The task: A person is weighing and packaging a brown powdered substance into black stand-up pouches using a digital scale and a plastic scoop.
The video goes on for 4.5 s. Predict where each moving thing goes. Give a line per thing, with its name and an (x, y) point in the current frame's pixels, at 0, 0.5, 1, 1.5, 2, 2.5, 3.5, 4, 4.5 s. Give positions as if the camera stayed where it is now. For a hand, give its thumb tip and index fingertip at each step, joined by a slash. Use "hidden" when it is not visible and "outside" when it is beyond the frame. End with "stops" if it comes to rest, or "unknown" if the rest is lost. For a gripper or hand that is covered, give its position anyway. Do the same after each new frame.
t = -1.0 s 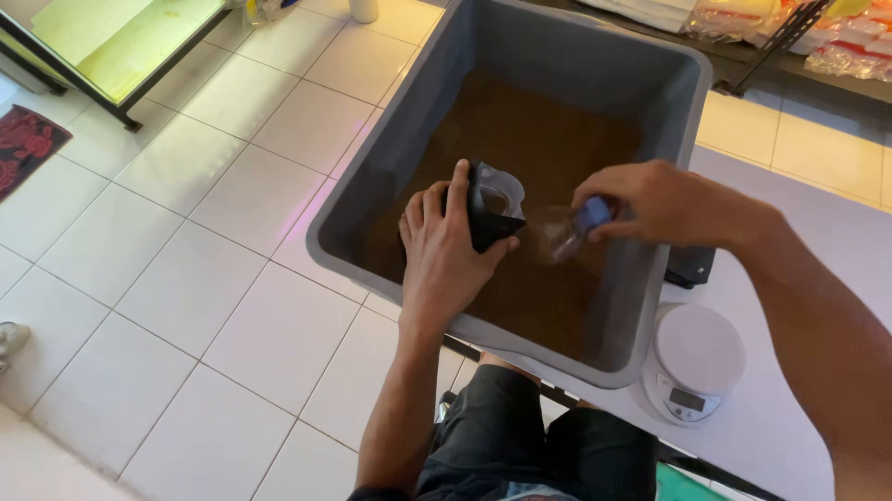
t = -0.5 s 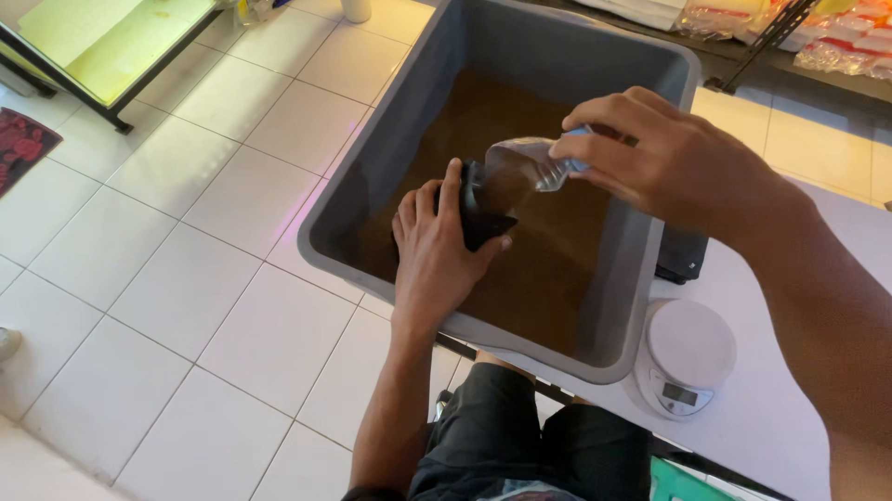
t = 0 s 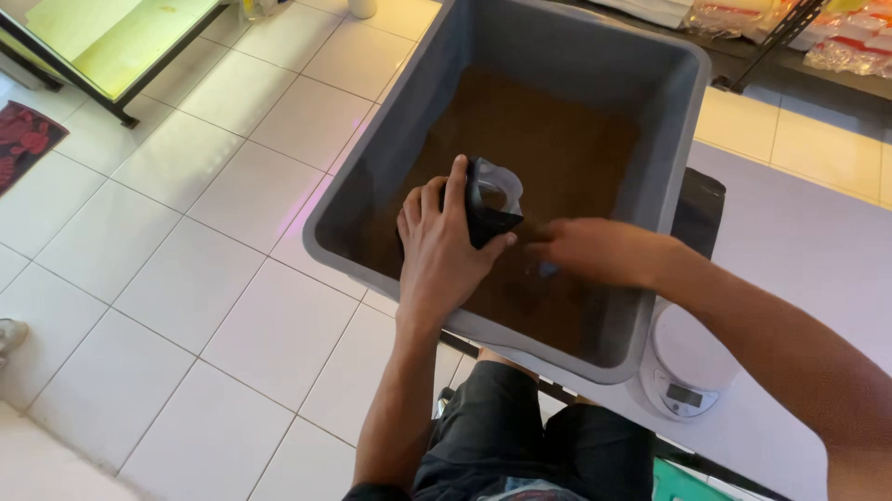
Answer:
black stand-up pouch: (489, 207) (491, 206) (492, 207) (488, 205) (487, 205) (486, 207) (702, 198) (891, 341) (871, 427)
clear plastic bottle scoop with blue cap: (537, 259) (580, 196) (534, 154) (514, 266) (582, 182) (539, 151) (536, 250) (534, 288) (534, 288)
left hand: (513, 241)/(459, 159) (514, 238)/(462, 159) (512, 237)/(463, 157) (509, 237)/(458, 158) (506, 231)/(459, 159) (504, 230)/(461, 160) (804, 246)/(705, 128) outside (876, 473)/outside
right hand: (559, 280)/(543, 261) (617, 211)/(600, 175) (584, 155)/(567, 149) (539, 271)/(515, 262) (621, 201)/(606, 164) (588, 168)/(575, 142) (696, 283)/(709, 274) (852, 391)/(867, 390) (844, 458)/(852, 456)

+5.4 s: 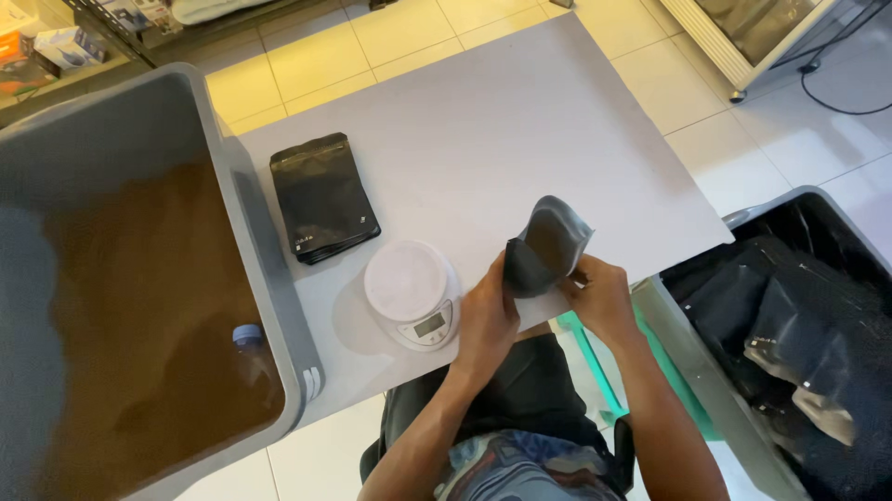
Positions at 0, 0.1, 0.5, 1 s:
black stand-up pouch: (545, 249) (544, 248) (523, 231) (403, 245)
left hand: (505, 286)/(509, 246) (497, 280)/(501, 242) (471, 260)/(485, 240) (356, 288)/(356, 269)
right hand: (559, 277)/(561, 275) (568, 271)/(571, 264) (548, 255)/(550, 249) (437, 258)/(436, 255)

